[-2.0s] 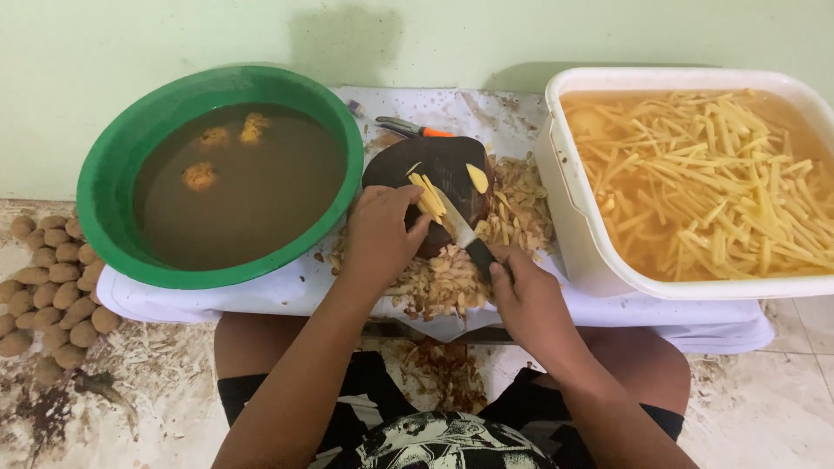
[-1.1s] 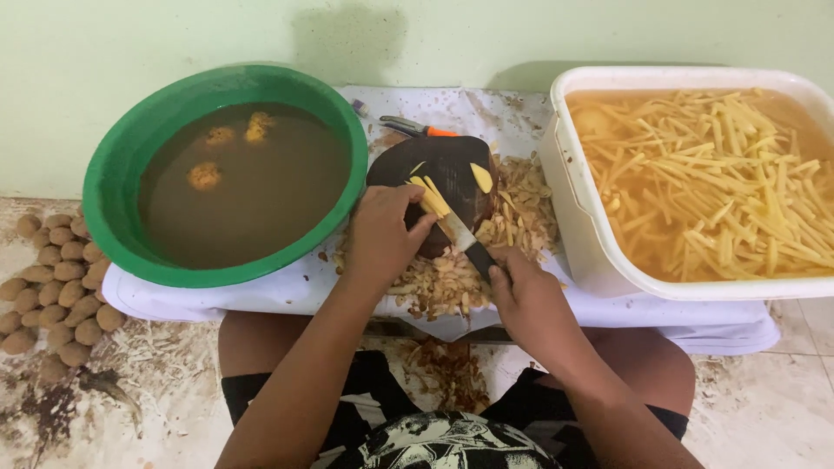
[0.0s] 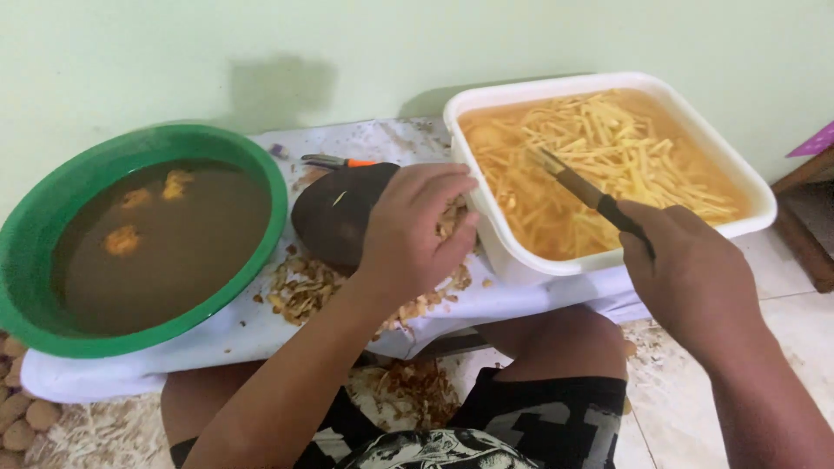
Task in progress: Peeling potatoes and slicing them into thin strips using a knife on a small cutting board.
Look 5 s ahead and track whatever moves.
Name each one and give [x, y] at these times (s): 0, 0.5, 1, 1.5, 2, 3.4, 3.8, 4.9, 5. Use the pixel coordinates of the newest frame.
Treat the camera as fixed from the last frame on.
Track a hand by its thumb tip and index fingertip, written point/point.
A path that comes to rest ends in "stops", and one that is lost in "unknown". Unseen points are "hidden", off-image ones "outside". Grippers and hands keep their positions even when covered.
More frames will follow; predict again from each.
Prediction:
black-handled kitchen knife: [593, 197] [619, 206] [651, 195] [683, 173] [755, 92] [752, 92] stops
large heap of potato strips: [606, 167] [606, 167] [606, 167] [606, 167] [623, 168] [615, 162] [612, 175] [580, 161] [582, 161]
left hand: [471, 218]/[471, 182] [539, 183]/[560, 164] [481, 156]/[497, 149] [529, 235]/[530, 233] [548, 176]/[556, 190] [639, 111]/[692, 80] [583, 152]/[655, 124] [588, 219]/[634, 209] [598, 198]/[632, 202]
right hand: [632, 241]/[630, 209] [665, 261]/[669, 219] [690, 258]/[706, 220] [721, 235]/[736, 199] [751, 149]/[767, 147] [736, 141]/[748, 149] stops

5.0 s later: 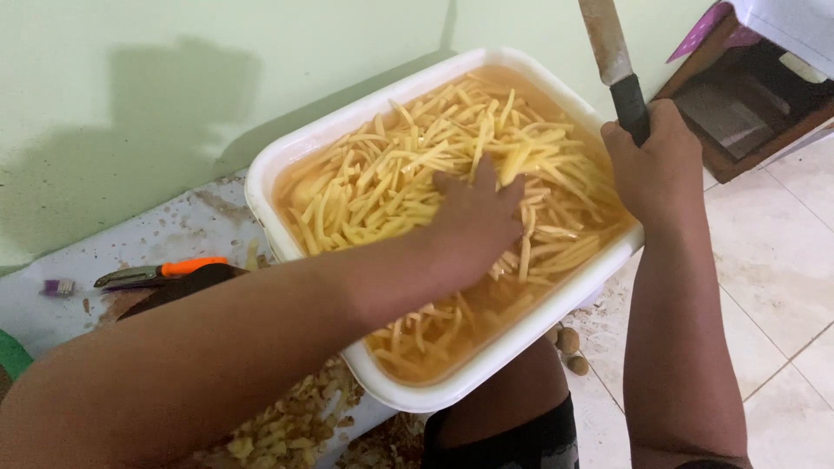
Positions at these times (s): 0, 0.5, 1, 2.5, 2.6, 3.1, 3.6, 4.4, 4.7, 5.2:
large heap of potato strips: [450, 193] [472, 192] [479, 197] [489, 168] [492, 168] [465, 180] [469, 179] [498, 174] [478, 185] [478, 185]
left hand: [478, 239]/[518, 228] [447, 188]/[496, 157] [469, 194]/[502, 132] [493, 238]/[502, 247] [471, 182]/[528, 194] [430, 308]/[414, 318] [478, 286]/[456, 289] [417, 223]/[479, 248] [309, 154]/[312, 157] [334, 245]/[362, 163]

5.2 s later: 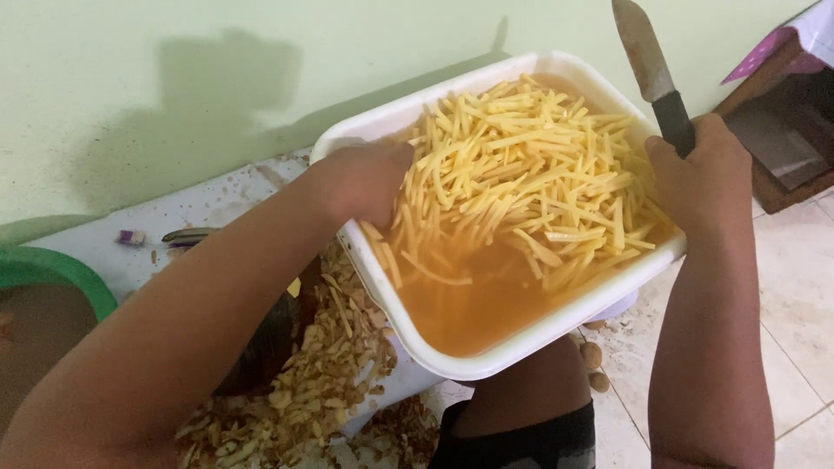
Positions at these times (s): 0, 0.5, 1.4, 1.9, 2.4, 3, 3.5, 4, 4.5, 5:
black-handled kitchen knife: [659, 89] [661, 94] [660, 50] [654, 100] [602, 138] [598, 144] [593, 145] [620, 140] [292, 384] [280, 314]
small potato slice: [294, 287] [294, 287] [294, 287] [294, 287] [290, 285] [243, 338] [246, 372] [233, 373] [215, 371] [188, 396]
whole peeled potato: hidden [423, 159] [397, 182] [384, 194] stops
left hand: [385, 222]/[415, 152] [443, 203]/[428, 140] [438, 227]/[435, 224] [176, 330]/[179, 301] [270, 299]/[288, 273] [228, 346]/[236, 336] [225, 394]/[237, 367] [222, 390]/[225, 372] [207, 388]/[203, 387] [183, 405]/[173, 411]
right hand: [660, 147]/[678, 149] [662, 151]/[681, 155] [662, 142]/[664, 134] [650, 164]/[661, 157] [584, 212]/[607, 197] [582, 217]/[608, 199] [580, 215]/[602, 200] [598, 212]/[617, 189] [355, 460]/[338, 387] [317, 364]/[306, 313]

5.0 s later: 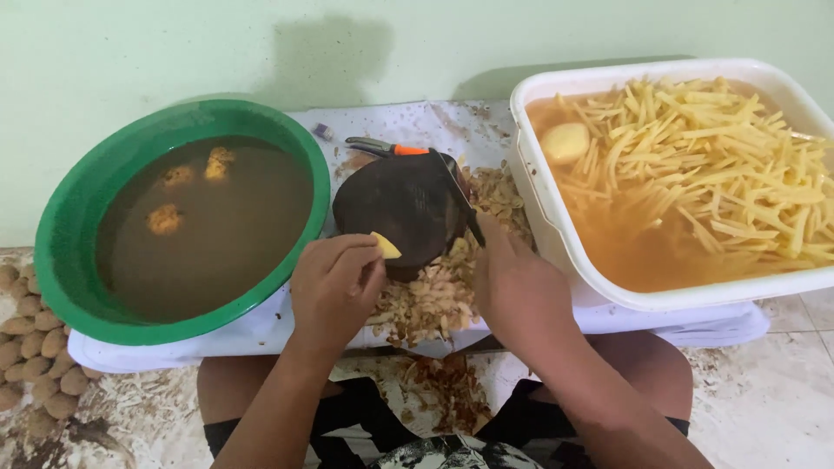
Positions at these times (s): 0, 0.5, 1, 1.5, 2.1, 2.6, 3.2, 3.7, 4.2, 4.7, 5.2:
black-handled kitchen knife: [465, 208] [439, 247] [430, 254] [432, 259] [417, 248] [432, 245] [420, 252] [418, 243] [425, 249] [422, 253] [418, 247]
small potato slice: [386, 246] [406, 229] [405, 225] [407, 232] [403, 220] [402, 223] [404, 221] [406, 223] [411, 222] stops
left hand: [380, 252]/[378, 251] [394, 236]/[396, 231] [398, 240]/[399, 227] [398, 238]/[399, 225] [397, 236]/[398, 226] stops
right hand: [486, 255]/[482, 216] [470, 305]/[468, 258] [456, 318]/[455, 272] [464, 327]/[457, 279] [454, 319]/[441, 267] [459, 315]/[457, 265] [454, 325]/[450, 274] [443, 299]/[444, 254] [453, 311]/[451, 267] [454, 323]/[452, 271] [458, 319]/[444, 264]

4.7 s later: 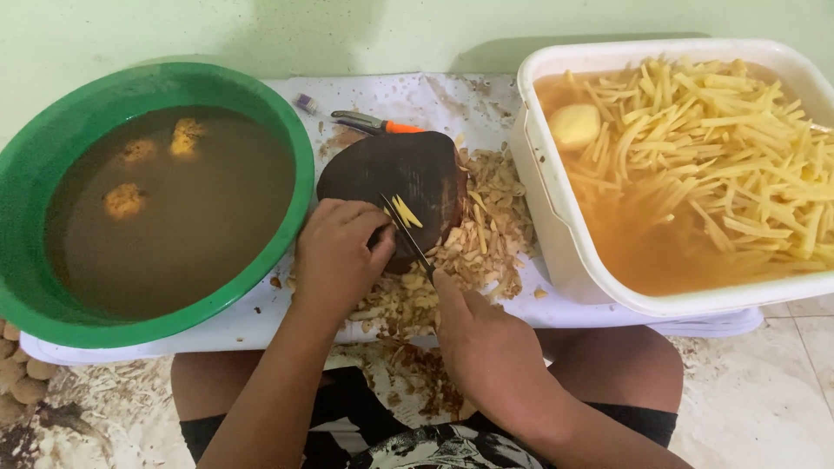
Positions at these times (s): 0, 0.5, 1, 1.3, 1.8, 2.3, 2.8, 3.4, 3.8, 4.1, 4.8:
black-handled kitchen knife: [414, 248] [411, 241] [421, 228] [427, 231] [428, 235] [426, 231] [427, 225] [439, 228] [442, 229] [443, 233] [468, 262]
small potato slice: [401, 212] [407, 212] [398, 216] [404, 215] [403, 217] [399, 215] [400, 209] [403, 211] [401, 210] [397, 210] [431, 220]
left hand: [383, 232]/[385, 224] [384, 232]/[386, 223] [389, 230]/[387, 227] [389, 236]/[401, 213] [387, 236]/[399, 213] [386, 232]/[397, 217] [391, 235]/[393, 218] [408, 230]/[402, 203] [406, 231]/[398, 208] [387, 238]/[382, 217] [420, 245]/[441, 206]
right hand: [447, 324]/[447, 269] [451, 318]/[438, 259] [448, 281]/[443, 237] [458, 294]/[456, 248] [459, 305]/[457, 251] [456, 289]/[452, 244] [461, 287]/[454, 239] [472, 279]/[466, 239] [473, 280]/[468, 242] [472, 276]/[465, 247] [514, 319]/[486, 276]

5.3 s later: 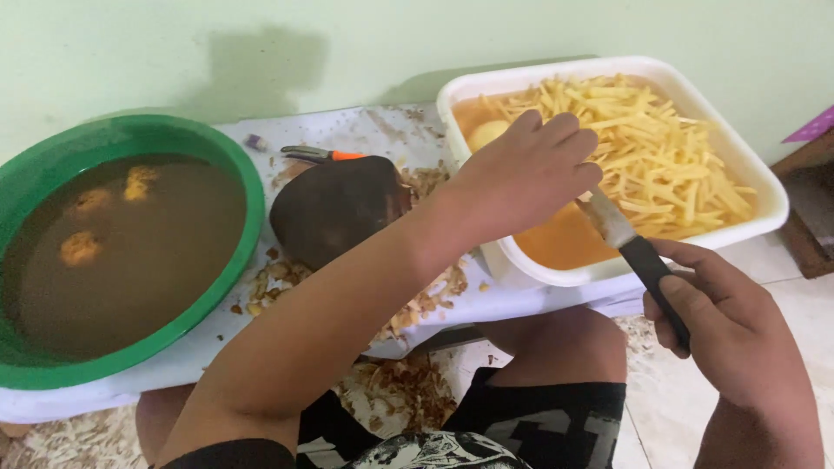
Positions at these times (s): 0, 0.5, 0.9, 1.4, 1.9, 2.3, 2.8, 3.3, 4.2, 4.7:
black-handled kitchen knife: [619, 234] [652, 226] [650, 228] [647, 230] [647, 230] [646, 226] [652, 219] [650, 228] [391, 240] [362, 233]
whole peeled potato: [489, 137] [489, 137] [489, 137] [489, 137] [500, 139] [514, 122] [539, 94] [411, 98] [338, 220] [334, 218]
left hand: [567, 182]/[571, 177] [541, 205]/[533, 208] [544, 217]/[551, 213] [548, 219]/[560, 226] [478, 131]/[484, 131] [483, 162]/[515, 144] [533, 122]/[540, 78] [419, 134]/[416, 61] [341, 248]/[328, 215] [346, 247]/[327, 216]
right hand: [674, 285]/[649, 251] [699, 282]/[686, 248] [697, 281]/[683, 249] [693, 282]/[679, 251] [690, 283]/[676, 246] [691, 280]/[676, 246] [675, 289]/[689, 245] [670, 293]/[687, 262] [419, 300]/[413, 247] [395, 303]/[389, 251]

